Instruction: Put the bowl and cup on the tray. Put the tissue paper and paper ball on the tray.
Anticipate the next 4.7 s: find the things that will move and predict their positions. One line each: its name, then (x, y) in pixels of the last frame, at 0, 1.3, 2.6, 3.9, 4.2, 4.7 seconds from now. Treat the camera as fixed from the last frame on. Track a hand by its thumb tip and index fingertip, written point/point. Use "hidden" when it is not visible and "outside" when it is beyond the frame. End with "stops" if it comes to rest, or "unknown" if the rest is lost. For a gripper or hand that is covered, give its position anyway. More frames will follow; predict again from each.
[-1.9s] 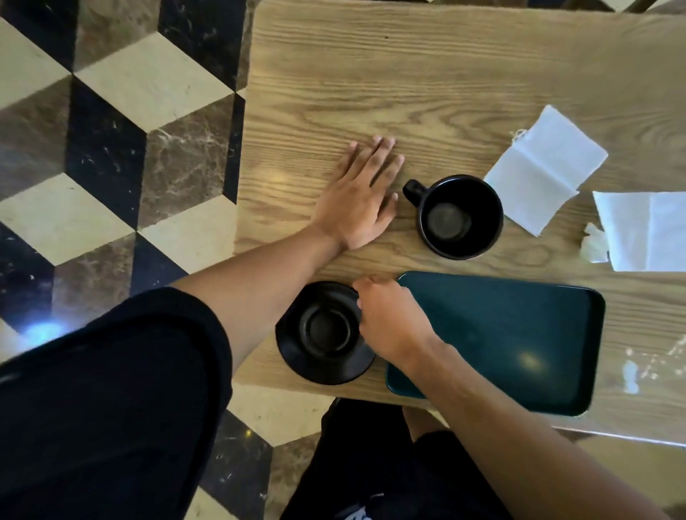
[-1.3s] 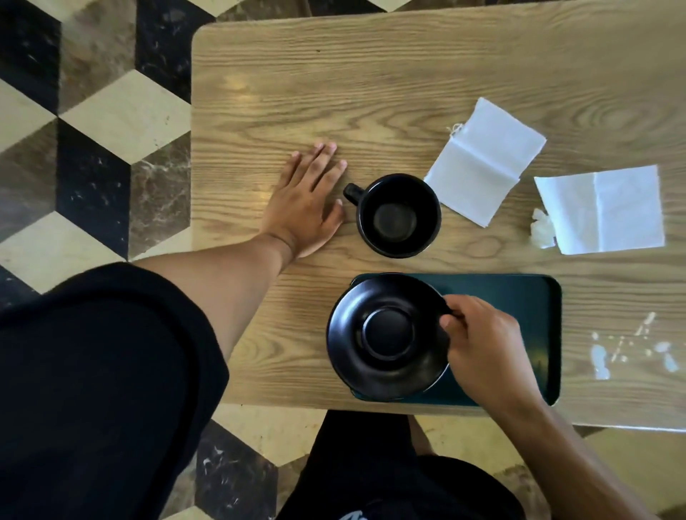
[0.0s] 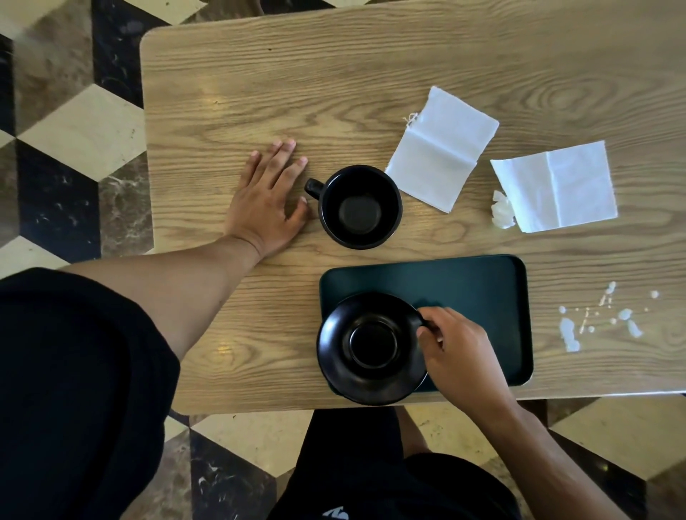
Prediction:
black cup: (359, 207) (364, 210) (453, 293) stops
left hand: (301, 193)/(296, 155) (301, 194)/(296, 156) (299, 196)/(296, 159) (371, 182)/(349, 136) stops
right hand: (425, 325)/(414, 312) (340, 254)/(391, 179) (427, 336)/(486, 253) (493, 178)/(484, 166) (462, 158)/(467, 146) (473, 158)/(473, 157)

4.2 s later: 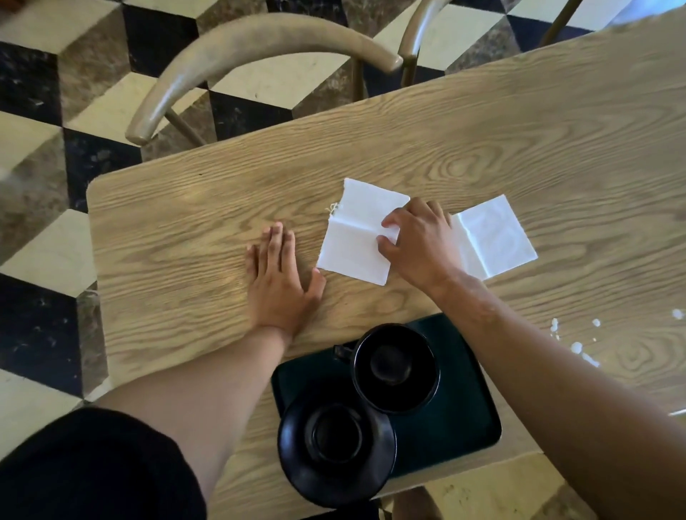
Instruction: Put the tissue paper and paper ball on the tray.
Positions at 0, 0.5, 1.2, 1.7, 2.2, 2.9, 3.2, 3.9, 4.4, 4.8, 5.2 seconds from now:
white tissue with frayed edge: (361, 231) (364, 234) (484, 331) (466, 485) (448, 432) (442, 412) (438, 410) (441, 415) (438, 420) (441, 427) (448, 424)
right hand: (384, 236)/(387, 223) (392, 234)/(393, 233) (527, 334)/(535, 331) (476, 450)/(481, 451) (471, 398)/(464, 394) (469, 405)/(464, 377) (442, 428)/(454, 391) (445, 435)/(453, 414) (438, 445)/(440, 433) (460, 416)/(459, 415) (497, 291)/(496, 286)

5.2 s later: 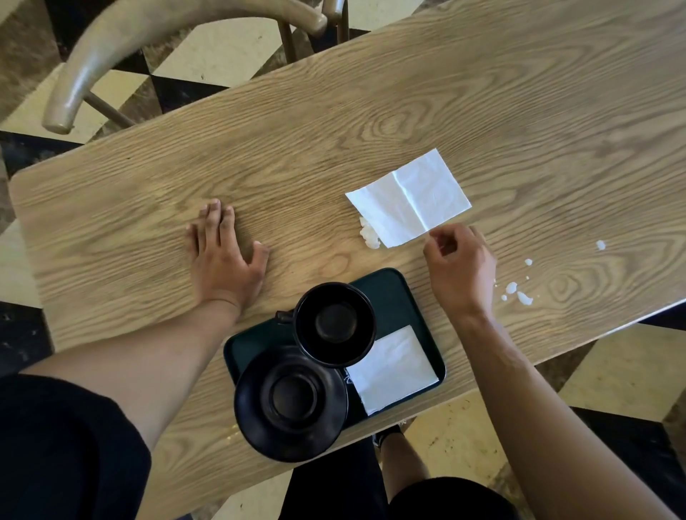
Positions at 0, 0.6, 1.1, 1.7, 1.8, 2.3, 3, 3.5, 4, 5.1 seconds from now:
white folded tissue: (408, 198) (409, 199) (419, 191) (460, 255) (461, 300) (435, 360) (389, 366) stops
crumpled paper ball: (370, 234) (370, 234) (370, 234) (370, 234) (370, 234) (370, 234) (370, 234) (370, 234) (370, 234) (393, 305)
right hand: (432, 241)/(431, 237) (419, 216)/(421, 216) (448, 202)/(451, 196) (466, 257)/(461, 240) (463, 296)/(452, 276) (447, 343)/(452, 355) (393, 347)/(415, 359) (429, 342)/(428, 332) (402, 353)/(398, 341) (388, 311)/(401, 304)

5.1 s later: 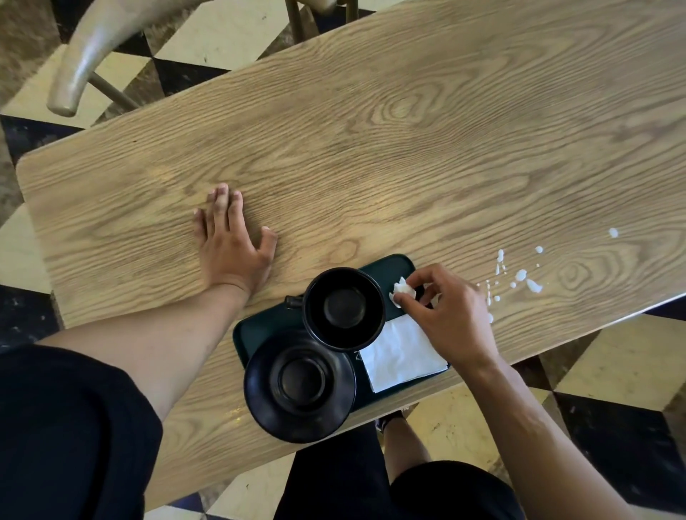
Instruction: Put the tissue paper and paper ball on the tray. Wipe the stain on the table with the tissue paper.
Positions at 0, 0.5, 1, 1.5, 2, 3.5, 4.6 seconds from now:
white folded tissue: (401, 353) (401, 353) (401, 353) (400, 355) (423, 360) (626, 283) (649, 228)
left hand: (262, 226)/(229, 194) (261, 225)/(229, 193) (261, 225)/(229, 193) (262, 225)/(229, 193) (262, 228)/(229, 195) (479, 188)/(482, 148) (480, 188)/(482, 147)
right hand: (397, 297)/(410, 290) (417, 297)/(415, 293) (423, 319)/(416, 306) (426, 325)/(424, 323) (464, 343)/(465, 339) (607, 277)/(627, 272) (636, 221)/(636, 217)

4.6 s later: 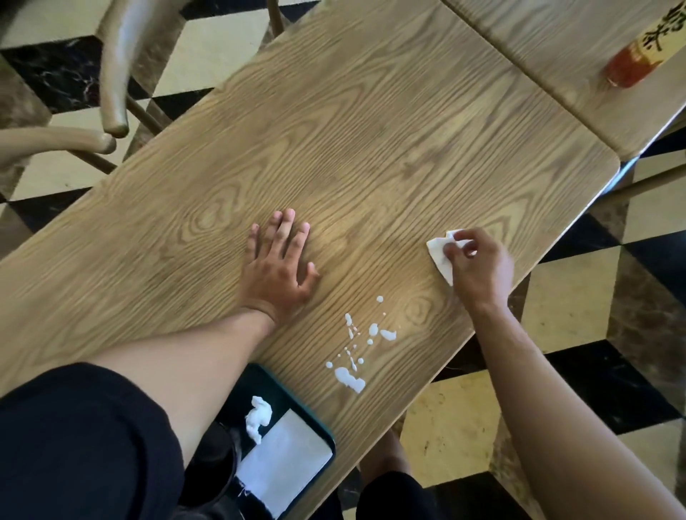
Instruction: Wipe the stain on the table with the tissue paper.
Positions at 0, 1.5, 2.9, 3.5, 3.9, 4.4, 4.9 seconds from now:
white folded tissue: (448, 254) (403, 305) (385, 333) (370, 321) (411, 335) (378, 388) (366, 372)
right hand: (448, 241)/(448, 236) (410, 298)/(406, 291) (389, 333)/(385, 322) (373, 325)/(365, 319) (416, 334)/(407, 329) (388, 382)/(381, 376) (370, 356)/(366, 356)

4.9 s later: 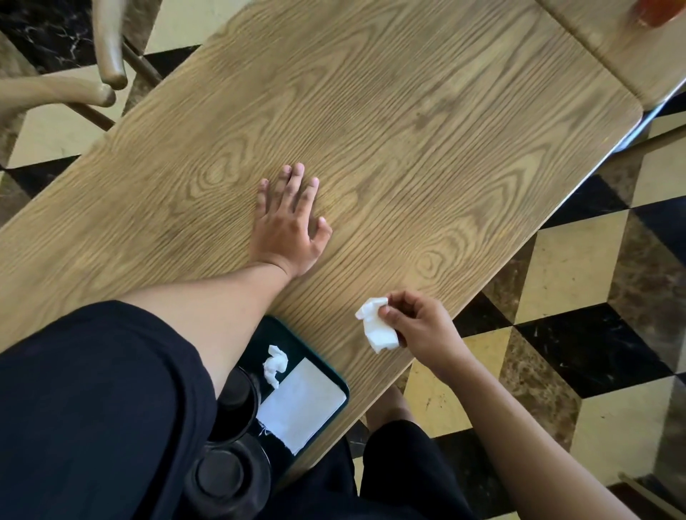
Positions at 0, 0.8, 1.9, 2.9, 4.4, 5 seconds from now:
white folded tissue: (377, 324) (428, 279) (360, 368) (369, 302) (430, 261) (427, 306)
left hand: (319, 217)/(308, 179) (319, 217)/(308, 179) (319, 218)/(307, 179) (319, 218)/(308, 179) (321, 220)/(310, 182) (240, 258)/(242, 226)
right hand: (382, 308)/(378, 308) (431, 290)/(432, 271) (372, 358)/(367, 358) (377, 313)/(371, 316) (435, 269)/(433, 259) (437, 317)/(435, 301)

